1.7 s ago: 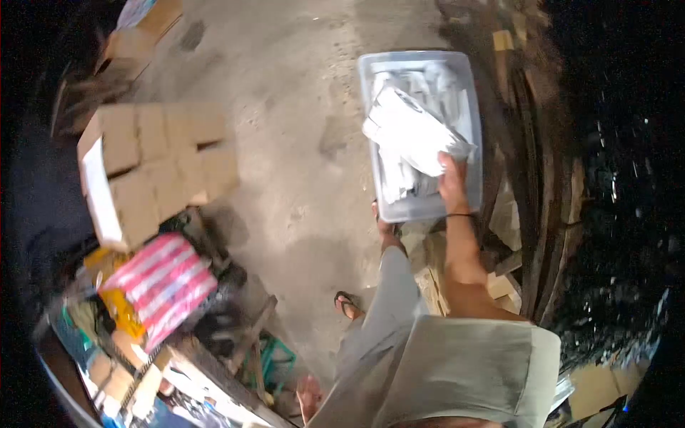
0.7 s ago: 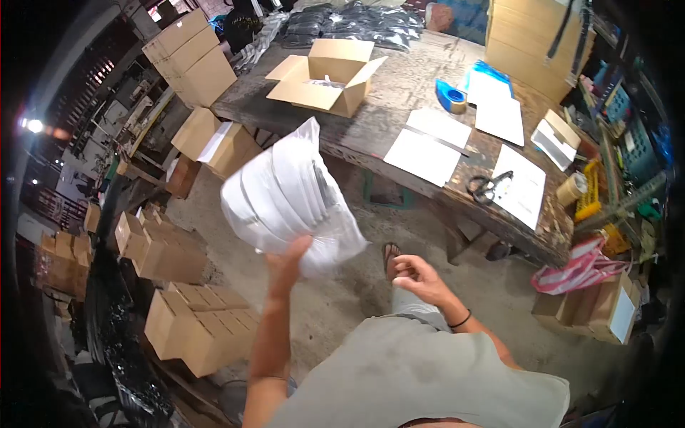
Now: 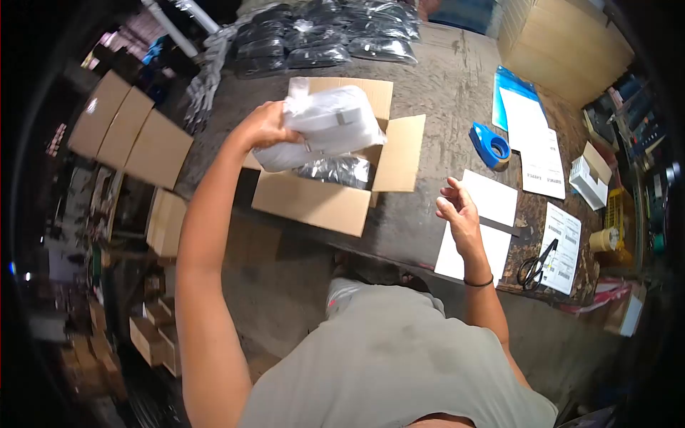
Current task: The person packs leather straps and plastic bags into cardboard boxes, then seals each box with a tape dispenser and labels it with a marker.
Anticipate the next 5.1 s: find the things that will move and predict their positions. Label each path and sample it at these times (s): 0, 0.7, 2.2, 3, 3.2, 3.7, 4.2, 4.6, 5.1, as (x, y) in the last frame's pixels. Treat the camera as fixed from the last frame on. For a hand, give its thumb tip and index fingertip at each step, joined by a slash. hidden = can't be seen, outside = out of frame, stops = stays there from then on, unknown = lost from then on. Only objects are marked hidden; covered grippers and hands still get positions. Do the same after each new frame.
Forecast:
brown cardboard box: (326, 171) (316, 151) (343, 179) (344, 185) (345, 181) (347, 191) stops
blue tape dispenser: (490, 146) (490, 146) (490, 146) (487, 134) (464, 121) (338, 144) (336, 140) (333, 144) (335, 150)
left hand: (299, 143)/(302, 118) (247, 164)/(236, 152) (283, 166)/(281, 158) (317, 171)/(312, 147) (353, 166)/(353, 140) (314, 121)/(330, 128) (342, 118)/(341, 126) (344, 130)/(342, 133) (351, 140)/(359, 138)
right hand: (440, 200)/(449, 180) (353, 182)/(350, 164) (381, 146)/(390, 130) (481, 132)/(495, 126) (466, 117)/(465, 117) (325, 153)/(358, 132) (319, 148)/(355, 131) (319, 140)/(353, 142) (322, 142)/(355, 149)

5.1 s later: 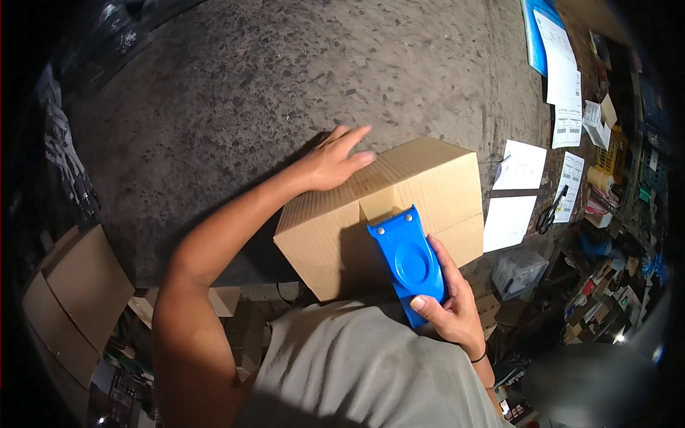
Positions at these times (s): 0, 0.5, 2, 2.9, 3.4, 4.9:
brown cardboard box: (377, 217) (377, 217) (391, 229) (400, 268) (405, 269) hidden
blue tape dispenser: (409, 262) (410, 262) (466, 363) (432, 402) (436, 396) (448, 341)
left hand: (373, 158)/(370, 130) (359, 185)/(355, 184) (329, 266)/(293, 240) (393, 288)/(369, 253) (388, 282)/(366, 251) unknown
right hand: (414, 300)/(433, 238) (416, 303)/(432, 240) (423, 314)/(434, 241) (422, 329)/(427, 288) (424, 354)/(438, 321) (399, 283)/(438, 282)

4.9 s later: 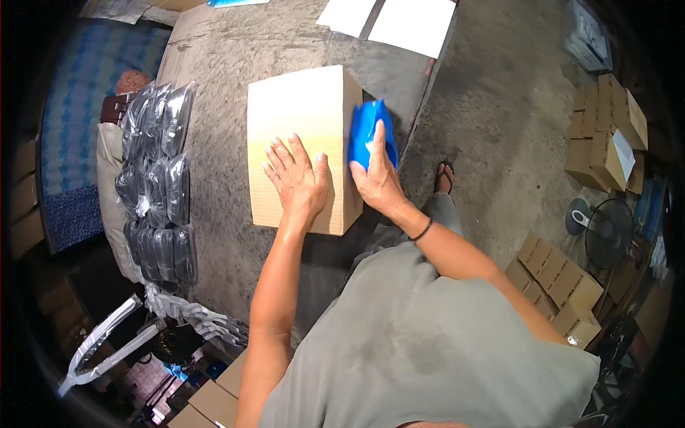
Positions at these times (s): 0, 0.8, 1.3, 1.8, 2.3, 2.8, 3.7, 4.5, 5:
brown cardboard box: hidden (304, 150) (309, 145) (304, 153) (318, 168) (321, 169) (329, 168) stops
blue tape dispenser: (371, 135) (405, 133) (390, 78) (303, 51) (353, 86) (319, 50) (247, 186) (261, 222) (264, 217)
right hand: (358, 163)/(386, 120) (398, 159)/(421, 115) (386, 105)/(398, 48) (326, 70)/(301, 61) (374, 106)/(349, 93) (338, 70)/(317, 45) (277, 187)/(228, 164) (260, 227)/(253, 204) (259, 224)/(258, 199)

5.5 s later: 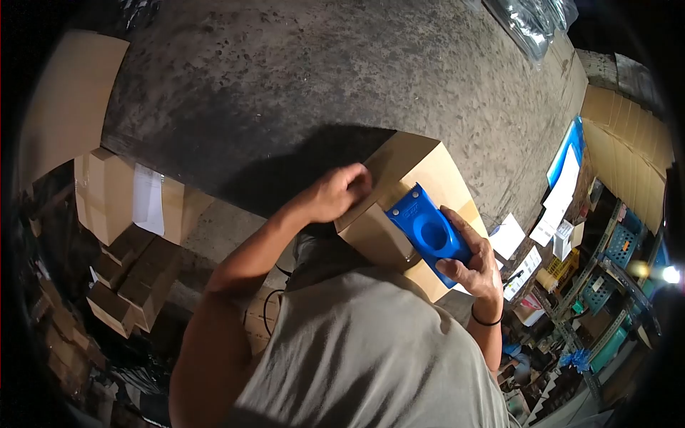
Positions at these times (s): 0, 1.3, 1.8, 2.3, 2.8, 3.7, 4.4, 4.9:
brown cardboard box: (411, 212) (426, 234) (419, 227) (428, 238) (428, 238) (453, 270) (446, 258) (445, 254)
blue tape dispenser: (429, 232) (477, 300) (470, 296) (465, 285) (464, 284) (462, 285) (459, 283) (475, 263)
left hand: (365, 187)/(365, 186) (369, 198)/(393, 186) (368, 196)/(388, 178) (426, 244)/(433, 225) (408, 206)/(411, 200) (449, 286)/(460, 277) (435, 277)/(460, 266) (448, 261)/(460, 238)
right hand: (443, 263)/(444, 213) (486, 329)/(492, 295) (481, 321)/(484, 291) (474, 310)/(476, 282) (473, 309)/(478, 281) (469, 304)/(473, 277) (462, 301)/(467, 284) (464, 280)/(487, 262)

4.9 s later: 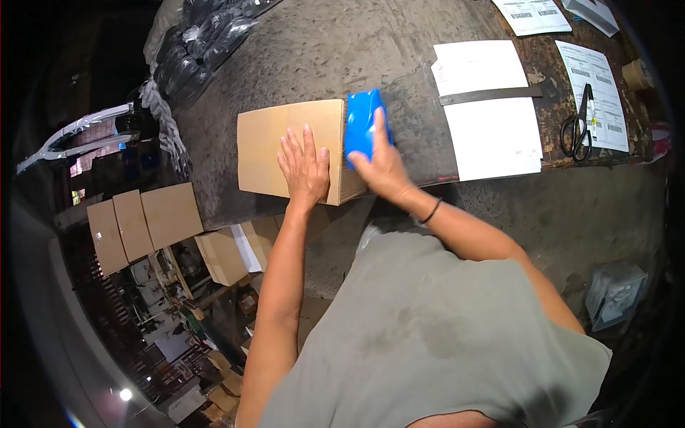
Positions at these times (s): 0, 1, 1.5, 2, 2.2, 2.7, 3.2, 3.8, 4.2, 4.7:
brown cardboard box: (300, 150) hidden hidden (301, 149) (294, 151) (291, 152) (312, 141) (319, 135) stops
blue tape dispenser: (366, 126) (403, 41) stops
white marker pen: (591, 116) (591, 116) (591, 116) (591, 116) (591, 116) (591, 116) (591, 116) (591, 116) (592, 112) (568, 79)
right hand: (360, 151)/(391, 110) (374, 67)/(373, 49) (358, 144)/(359, 147) (358, 162)/(357, 164) (359, 161)/(359, 164) (349, 157)/(356, 147) (345, 126)/(359, 91) (592, 110)/(596, 112) (591, 116)/(596, 119) (544, 73)/(541, 82)

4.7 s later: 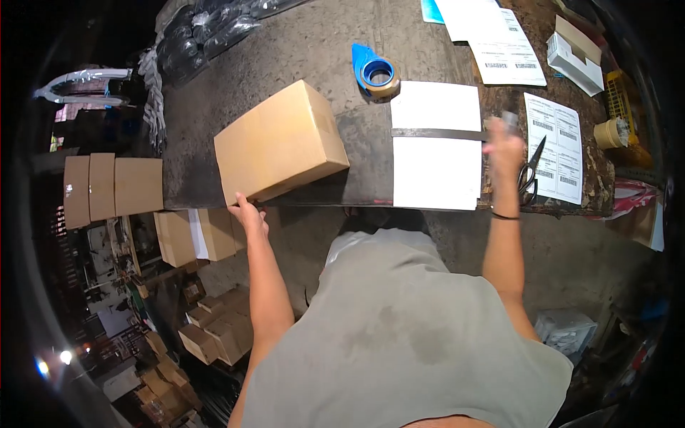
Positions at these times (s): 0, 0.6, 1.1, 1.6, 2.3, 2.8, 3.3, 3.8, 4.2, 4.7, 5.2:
brown cardboard box: (279, 143) (265, 147) (249, 132) (249, 132) (233, 104) (217, 83) (212, 82) (207, 82) (208, 82) (226, 83) (225, 80)
white marker pen: (508, 126) (281, 118) (225, 190) (267, 141) (244, 60) (218, 37) (207, 39) (204, 39) (202, 36) (147, 91) (149, 93)
black marker cap: hidden (268, 118) (242, 161) (225, 196) (210, 165) (200, 139) (202, 137) (199, 133) (200, 133) (207, 132) (207, 131)
left hand: (236, 192)/(232, 198) (216, 155)/(217, 149) (239, 190)/(236, 156) (224, 181)/(231, 185) (222, 151)/(224, 140) (209, 131)/(204, 130) (212, 131)/(205, 130) (209, 128)/(204, 127) (210, 128)/(206, 127) (219, 127)/(207, 124) (218, 127)/(206, 122)
right hand: (492, 120)/(489, 128) (299, 128)/(296, 116) (256, 201)/(261, 192) (291, 151)/(293, 139) (253, 53)/(271, 34) (214, 35)/(228, 10) (209, 34)/(215, 14) (211, 34)/(219, 17) (215, 32)/(223, 15) (189, 92)/(183, 81) (188, 91)/(181, 84)

